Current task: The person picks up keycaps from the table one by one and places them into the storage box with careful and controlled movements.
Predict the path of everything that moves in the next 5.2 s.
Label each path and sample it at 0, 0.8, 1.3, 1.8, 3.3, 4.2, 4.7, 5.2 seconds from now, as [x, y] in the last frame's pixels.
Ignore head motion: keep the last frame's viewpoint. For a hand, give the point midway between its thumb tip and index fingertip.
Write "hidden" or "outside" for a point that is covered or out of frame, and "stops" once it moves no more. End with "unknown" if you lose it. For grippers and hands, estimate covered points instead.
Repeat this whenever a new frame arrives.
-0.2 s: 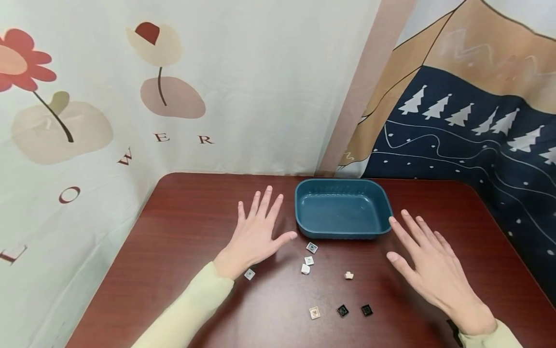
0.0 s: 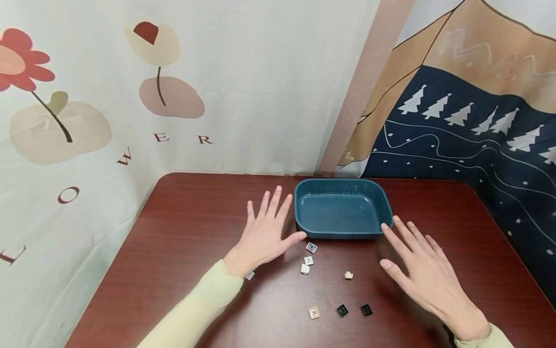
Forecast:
beige keycap: [348, 276] [348, 276] hidden hidden [356, 205] [339, 201] [338, 203] [330, 215]
right hand: [375, 244] [347, 267] [337, 283] [339, 283] [349, 209] [330, 201] stops

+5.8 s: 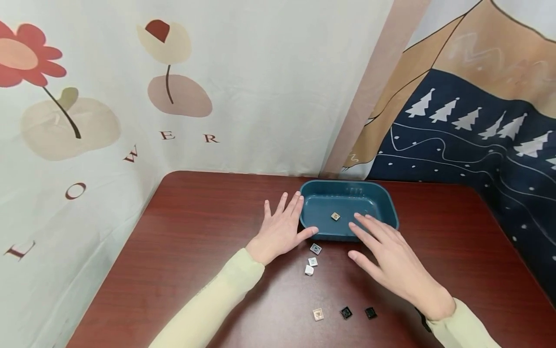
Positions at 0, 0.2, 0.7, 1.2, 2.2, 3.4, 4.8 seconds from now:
black keycap: [371, 313] [371, 313] [371, 313] [370, 308] [368, 298] [364, 226] [348, 211]
right hand: [344, 241] [349, 257] [349, 301] [352, 319] [359, 302] [353, 227] [338, 211]

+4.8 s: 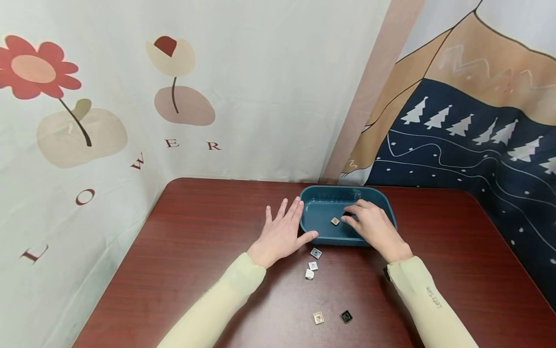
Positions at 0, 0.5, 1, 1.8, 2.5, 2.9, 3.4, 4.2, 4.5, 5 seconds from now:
black keycap: [347, 215] [350, 233] stops
black keycap: [347, 317] [347, 317] [347, 317] [347, 317] [347, 317] [344, 316] [355, 285] [372, 253] [377, 244] [378, 229]
right hand: [337, 215] [341, 216] [341, 233] [338, 283] [334, 324] [334, 323] [346, 290] [363, 256] [367, 246] [369, 232]

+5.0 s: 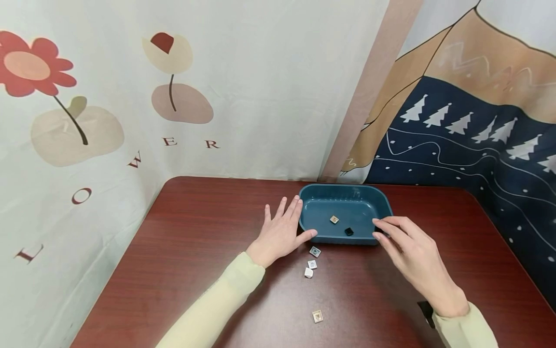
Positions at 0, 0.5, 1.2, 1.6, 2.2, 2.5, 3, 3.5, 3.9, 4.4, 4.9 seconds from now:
black keycap: [377, 228] [373, 214] [364, 208] [357, 207] [352, 207] [351, 209] [345, 220] stops
right hand: [368, 231] [361, 216] [354, 209] [346, 209] [341, 208] [340, 209] [356, 213] [377, 222] stops

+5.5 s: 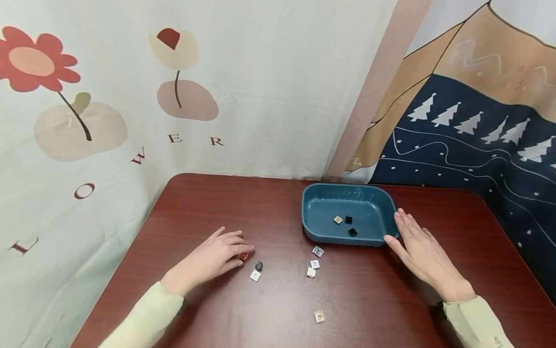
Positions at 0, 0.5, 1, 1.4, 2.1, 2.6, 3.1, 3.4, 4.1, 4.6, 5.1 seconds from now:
red keycap: [244, 256] [246, 256] [269, 249] [295, 231] [327, 214] [331, 213] [321, 210] [315, 208] stops
left hand: [239, 257] [237, 259] [263, 250] [289, 231] [322, 215] [324, 214] [325, 208] [316, 200] [278, 212] [270, 240] [261, 261]

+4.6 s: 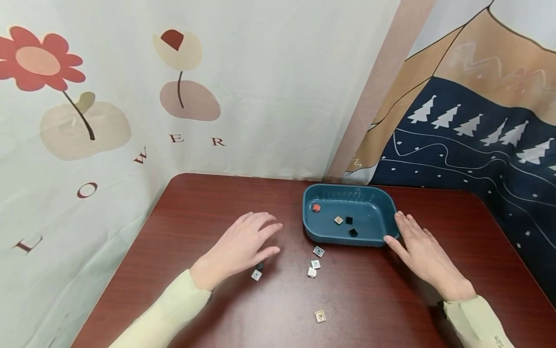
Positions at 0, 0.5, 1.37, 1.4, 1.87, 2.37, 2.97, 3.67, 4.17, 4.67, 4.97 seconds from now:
dark gray keycap: [261, 267] [261, 265] [260, 263] [261, 263] [263, 257] [276, 248] [304, 230] [324, 216] [326, 216] [324, 219] [322, 221]
left hand: [272, 239] [262, 261] [253, 269] [253, 269] [257, 261] [269, 250] [298, 232] [319, 219] [320, 220] [323, 212] [307, 209]

